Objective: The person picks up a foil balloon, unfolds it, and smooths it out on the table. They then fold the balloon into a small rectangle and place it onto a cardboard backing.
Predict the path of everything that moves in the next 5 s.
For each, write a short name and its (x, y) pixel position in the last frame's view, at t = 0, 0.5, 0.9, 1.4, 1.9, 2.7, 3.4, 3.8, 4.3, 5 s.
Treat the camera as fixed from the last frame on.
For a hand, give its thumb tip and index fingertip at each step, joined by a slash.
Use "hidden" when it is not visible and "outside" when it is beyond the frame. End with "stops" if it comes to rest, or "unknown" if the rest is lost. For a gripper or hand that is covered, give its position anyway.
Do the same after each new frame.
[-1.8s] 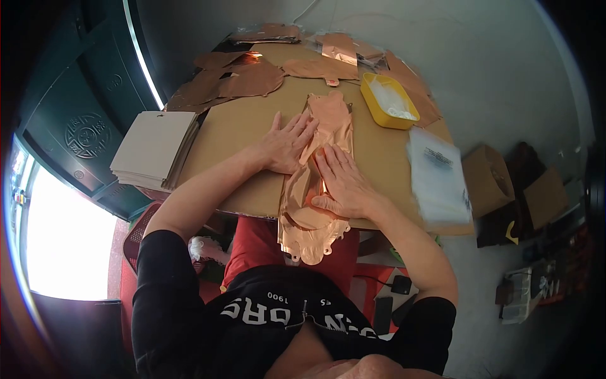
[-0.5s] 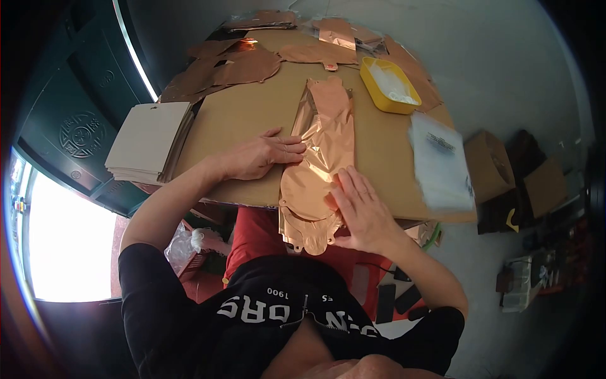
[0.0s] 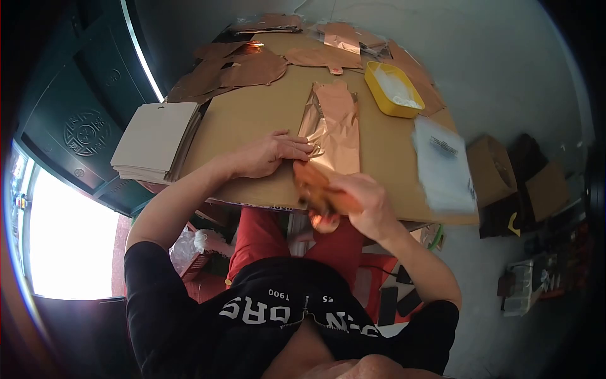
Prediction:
rose-gold foil balloon: (328, 161) (330, 137) (327, 155) (323, 153) (321, 123) (326, 134) (327, 137) (325, 152) (333, 194) (318, 201)
left hand: (280, 160)/(307, 158) (299, 165)/(305, 157) (296, 162)/(302, 157) (293, 171)/(298, 164) (298, 157)/(297, 156) (294, 154)/(287, 150) (329, 173)/(329, 137) (326, 196)/(327, 156) (298, 199)/(298, 183) (288, 214)/(281, 223)
right hand: (343, 193)/(337, 184) (347, 172)/(342, 158) (376, 193)/(379, 172) (351, 184)/(348, 174) (349, 167)/(347, 158) (350, 173)/(365, 136) (354, 161)/(367, 146) (367, 213)/(367, 231) (355, 228)/(336, 228) (345, 227)/(331, 234)

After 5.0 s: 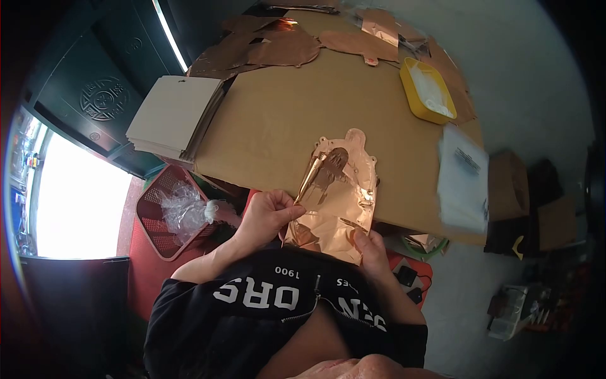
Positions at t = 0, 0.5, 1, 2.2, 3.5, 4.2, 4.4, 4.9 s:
rose-gold foil balloon: (333, 199) (330, 199) (327, 199) (320, 220) (310, 225) (307, 253) (307, 254) (307, 246)
left hand: (302, 208)/(294, 215) (297, 208)/(296, 220) (293, 209)/(288, 216) (287, 214)/(289, 217) (285, 212)/(290, 211) (281, 217)/(288, 218) (281, 208)/(294, 206) (286, 209)/(287, 213)
right hand: (356, 230)/(341, 232) (350, 228)/(335, 231) (349, 229)/(332, 230) (347, 223)/(337, 230) (339, 233)/(332, 233) (344, 244)/(341, 252) (345, 245)/(341, 254) (360, 230)/(347, 208)

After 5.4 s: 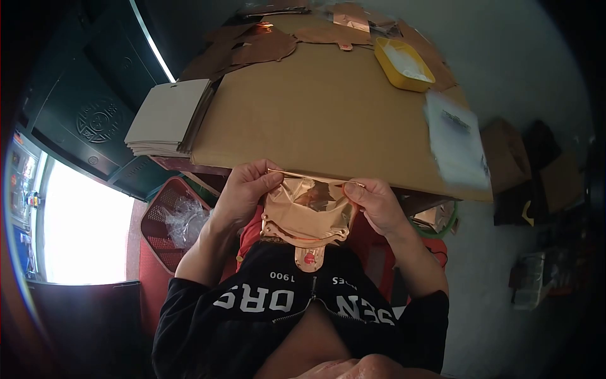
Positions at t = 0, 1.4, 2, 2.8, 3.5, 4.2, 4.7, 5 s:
rose-gold foil balloon: (309, 210) (333, 139) (335, 118) (331, 112) (334, 109) (378, 135) (398, 138) (399, 138)
left hand: (280, 171)/(283, 178) (307, 140)/(317, 134) (320, 124)/(326, 121) (319, 117)/(322, 118) (292, 67)/(302, 78) (208, 84)/(201, 81) (188, 124)/(179, 122) (173, 105)/(170, 110)
right hand: (350, 184)/(335, 191) (364, 131)/(356, 131) (347, 151)/(350, 138) (344, 143)/(342, 121) (360, 108)/(348, 110) (396, 133)/(391, 136) (416, 138)/(413, 143) (416, 140)/(413, 145)

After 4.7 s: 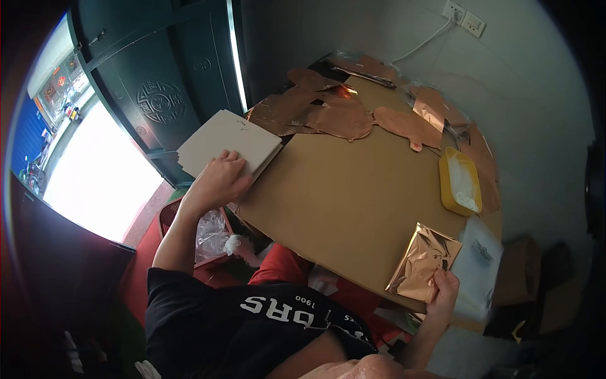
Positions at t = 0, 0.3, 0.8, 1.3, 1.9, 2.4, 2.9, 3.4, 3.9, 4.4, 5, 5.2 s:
rose-gold foil balloon: (423, 263) (425, 263) (428, 264) (428, 265) (428, 266) (426, 267) (424, 267) (423, 267) (426, 266) (438, 263) (386, 216) (384, 220)
white cardboard backing card: (228, 147) (224, 144) (360, 193) (368, 207) (375, 207) (371, 218) stops
small white ribbon coil: hidden hidden hidden hidden hidden hidden hidden hidden (458, 173) (381, 220) hidden hidden
left hand: (246, 179)/(238, 170) (237, 155)/(233, 157) (369, 234)/(362, 216) (356, 232)/(384, 196) (372, 245)/(374, 223) (426, 190)/(423, 186) (468, 183)/(467, 183) (458, 194)/(459, 194) (459, 174)/(457, 173) (380, 218)/(382, 211) (377, 201)/(390, 158) (373, 247)/(401, 182)
right hand: (439, 270)/(434, 272) (438, 270)/(433, 273) (441, 272)/(435, 269) (441, 273)/(436, 271) (441, 273)/(436, 271) (440, 274)/(434, 271) (439, 274)/(432, 270) (438, 275)/(431, 270) (440, 274)/(435, 269) (455, 265)/(450, 260) (396, 203)/(391, 203) (383, 198)/(377, 192)

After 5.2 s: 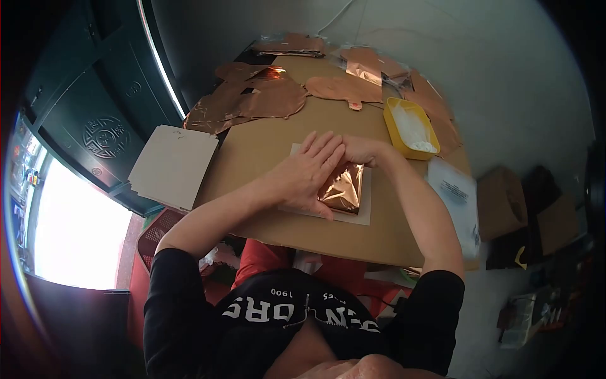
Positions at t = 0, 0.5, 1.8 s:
rose-gold foil balloon: (336, 185) (335, 184) (320, 184)
left hand: (331, 215)/(340, 143) (334, 215)/(330, 153) (324, 165)/(315, 128)
right hand: (330, 165)/(323, 160) (352, 155)/(352, 157) (322, 200)/(325, 168)

